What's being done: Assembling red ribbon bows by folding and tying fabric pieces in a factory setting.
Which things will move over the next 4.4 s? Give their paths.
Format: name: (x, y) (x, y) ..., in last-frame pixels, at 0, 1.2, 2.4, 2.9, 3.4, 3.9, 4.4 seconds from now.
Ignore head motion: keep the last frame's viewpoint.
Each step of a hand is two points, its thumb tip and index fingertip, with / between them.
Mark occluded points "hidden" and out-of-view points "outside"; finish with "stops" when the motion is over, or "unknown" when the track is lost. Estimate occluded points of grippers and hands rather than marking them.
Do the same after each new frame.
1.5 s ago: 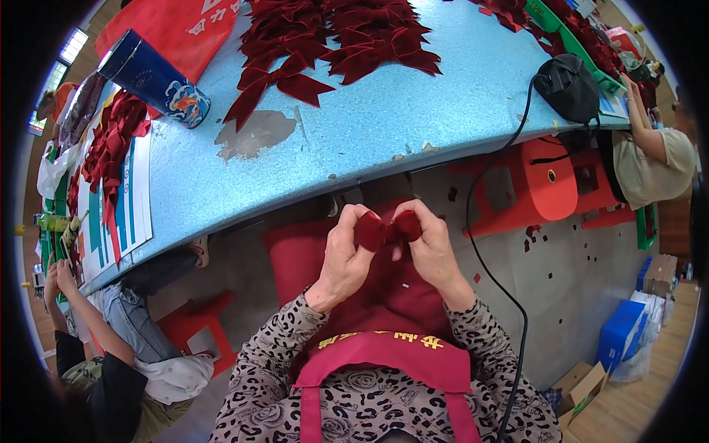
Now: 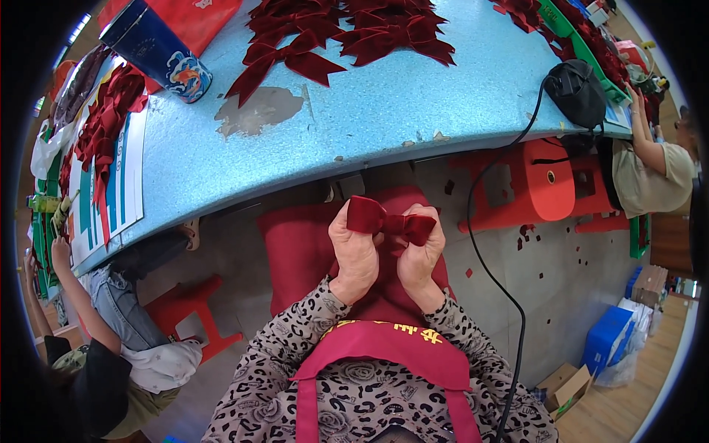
dark red velvet ribbon bow: (392, 224) (368, 225) (353, 240) (348, 246) (342, 241) (371, 225) (382, 215)
left hand: (370, 206)/(373, 211) (346, 208)/(351, 211) (329, 221)/(338, 225) (324, 226)/(330, 229) (320, 221)/(321, 223) (348, 238)/(351, 222) (362, 214)/(370, 209)
right hand: (410, 218)/(406, 219) (389, 216)/(382, 220) (377, 226)/(367, 241) (368, 233)/(362, 249) (364, 228)/(355, 244) (398, 214)/(383, 225) (395, 219)/(390, 219)

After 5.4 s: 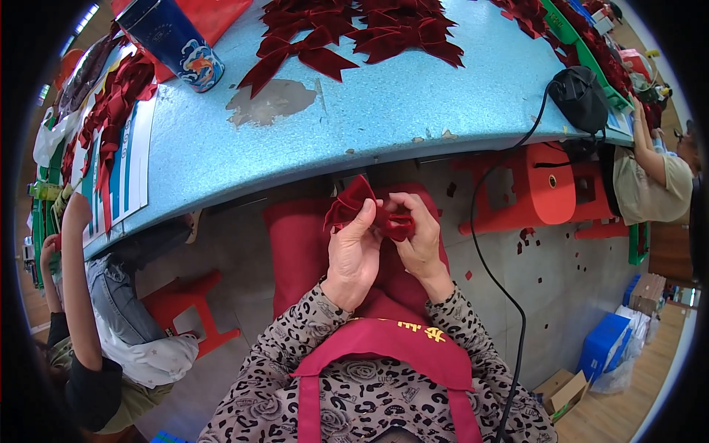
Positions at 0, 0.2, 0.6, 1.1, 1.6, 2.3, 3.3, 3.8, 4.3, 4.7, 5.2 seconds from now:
dark red velvet ribbon bow: (374, 213) (352, 209) (379, 211) (366, 205) (370, 201) (384, 202) (392, 210) (395, 214) (393, 213) (388, 206) (381, 205)
left hand: (361, 202)/(369, 196) (340, 198)/(342, 188) (373, 201)/(370, 189) (353, 199)/(366, 194) (379, 209)/(377, 196) (387, 218)/(380, 211) (390, 211)/(392, 206) (388, 209)/(402, 207) (386, 208)/(401, 208) (382, 205)/(393, 200) (375, 203)/(379, 200)
right hand: (389, 219)/(397, 194) (402, 228)/(405, 205) (408, 226)/(415, 217) (384, 220)/(390, 220) (395, 206)/(397, 211) (386, 198)/(381, 192) (407, 192)/(404, 194) (411, 197)/(407, 199) (403, 205)/(402, 204) (398, 201)/(400, 199) (393, 195)/(393, 201)

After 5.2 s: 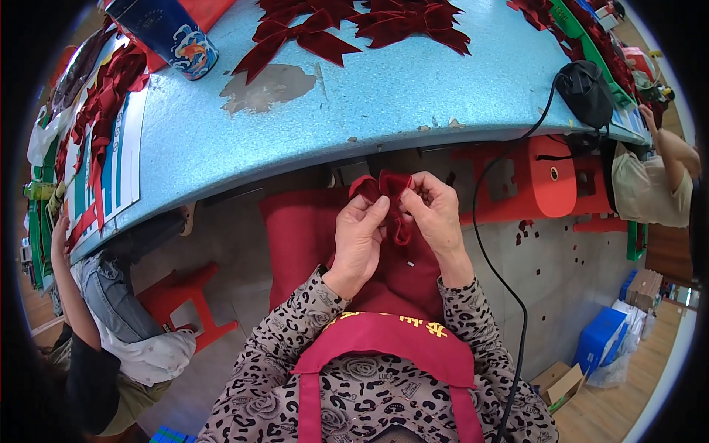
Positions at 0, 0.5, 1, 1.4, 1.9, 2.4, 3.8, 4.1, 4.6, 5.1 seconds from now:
dark red velvet ribbon bow: (390, 199) (373, 198) (368, 198) (367, 197) (371, 201) (355, 205) (425, 181) (441, 175) (479, 193) (465, 185)
left hand: (383, 197)/(388, 193) (369, 195)/(371, 195) (364, 202)/(356, 192) (368, 210)/(354, 202) (374, 209)/(367, 202) (356, 211)/(357, 209) (428, 183)/(430, 167) (434, 170)/(434, 155) (479, 184)/(473, 167) (462, 181)/(457, 163)
right hand: (404, 188)/(404, 195) (394, 182)/(395, 187) (379, 200)/(384, 199) (384, 195)/(389, 199) (386, 200)/(392, 202) (373, 208)/(378, 207) (442, 165)/(438, 174) (511, 162)/(503, 160) (509, 208)/(512, 197) (503, 194)/(509, 190)

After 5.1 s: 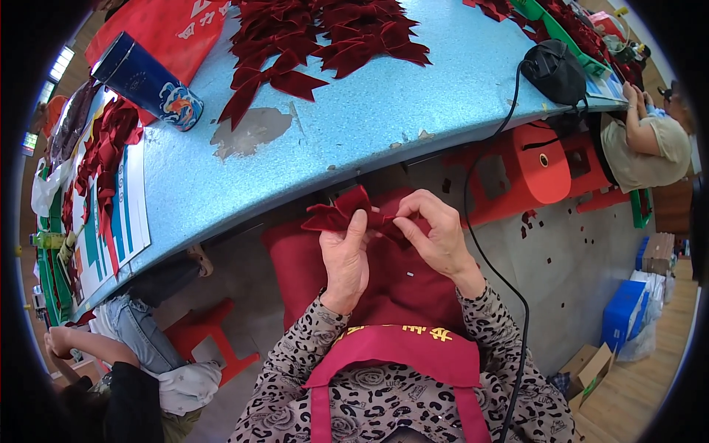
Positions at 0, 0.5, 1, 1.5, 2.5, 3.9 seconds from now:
dark red velvet ribbon bow: (366, 217) (362, 222) (358, 223) (352, 229) (329, 231) (311, 232)
left hand: (362, 215)/(360, 200) (371, 224)/(367, 211) (365, 227)/(358, 212) (362, 238)/(346, 215) (344, 236)/(327, 220) (327, 243)/(320, 216)
right hand: (401, 217)/(406, 213) (409, 202)/(406, 204) (393, 237)/(400, 233) (389, 244)/(390, 239) (360, 245)/(357, 238) (349, 253)/(344, 250)

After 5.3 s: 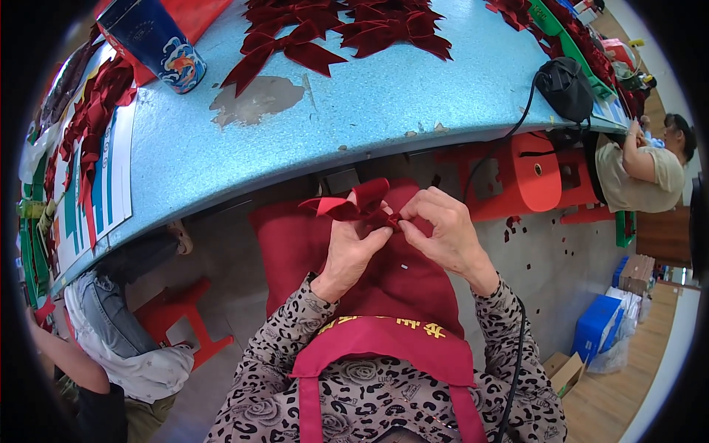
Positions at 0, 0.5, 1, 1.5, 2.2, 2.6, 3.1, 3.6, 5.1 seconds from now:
dark red velvet ribbon bow: (369, 207) (364, 202) (368, 207) (356, 197) (355, 199) (356, 199) (350, 204) (354, 208) (412, 199)
left hand: (391, 229)/(385, 200) (387, 230)/(382, 200) (383, 232)/(384, 204) (376, 217)/(373, 202) (366, 207)/(369, 196) (367, 212)/(371, 199) (358, 215)/(364, 207) (354, 213)/(365, 214) (420, 197)/(422, 196)
right hand: (409, 224)/(411, 215) (401, 217)/(400, 211) (399, 220)/(398, 218) (398, 222)/(394, 210) (386, 228)/(391, 222) (380, 232)/(386, 226) (368, 240)/(378, 237) (375, 226)/(376, 235) (455, 186)/(444, 194)

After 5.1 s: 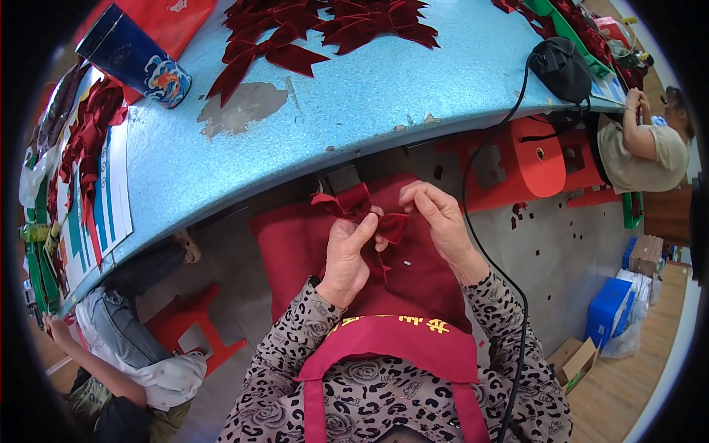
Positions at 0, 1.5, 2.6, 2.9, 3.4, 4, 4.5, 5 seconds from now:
dark red velvet ribbon bow: (368, 217) (365, 225) (355, 220) (354, 218) (360, 222) (350, 218) (345, 228) (352, 238)
left hand: (375, 216)/(380, 213) (369, 221)/(376, 218) (364, 225)/(360, 220) (365, 231)/(359, 233) (365, 236)/(365, 230) (349, 218)/(354, 208) (341, 228)/(345, 219) (349, 244)/(349, 236)
right hand: (415, 199)/(405, 207) (400, 216)/(395, 233) (378, 225)/(379, 226) (379, 222)/(382, 223) (376, 222)/(375, 227) (371, 218)/(373, 231) (362, 219)/(364, 233) (372, 242)/(385, 237)

